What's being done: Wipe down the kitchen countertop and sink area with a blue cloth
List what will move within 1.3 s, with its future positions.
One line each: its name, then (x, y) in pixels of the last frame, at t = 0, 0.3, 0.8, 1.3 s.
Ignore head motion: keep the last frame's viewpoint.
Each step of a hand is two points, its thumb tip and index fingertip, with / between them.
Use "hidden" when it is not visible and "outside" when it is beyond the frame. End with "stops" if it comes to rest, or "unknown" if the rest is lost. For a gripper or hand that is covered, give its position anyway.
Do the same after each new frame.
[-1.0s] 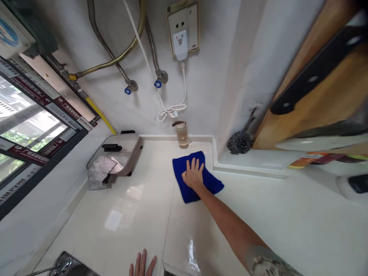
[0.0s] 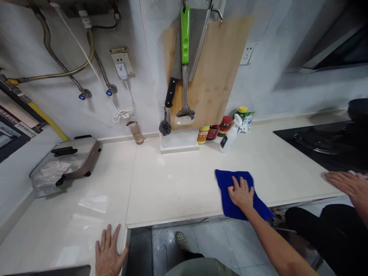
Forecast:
blue cloth: (240, 195) (227, 197) (189, 205) (233, 197)
right hand: (231, 187)/(233, 177) (220, 192)/(227, 184) (180, 209)/(179, 192) (227, 192)/(230, 182)

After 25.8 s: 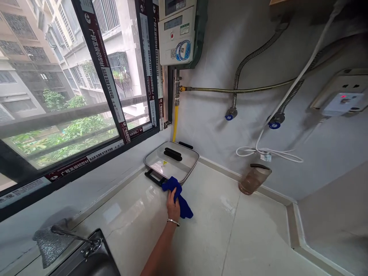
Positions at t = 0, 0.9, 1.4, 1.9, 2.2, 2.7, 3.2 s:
blue cloth: (177, 196) (199, 225) (222, 203) outside outside outside outside
left hand: (176, 198)/(175, 188) (204, 226)/(202, 213) (233, 209)/(224, 194) outside outside outside outside

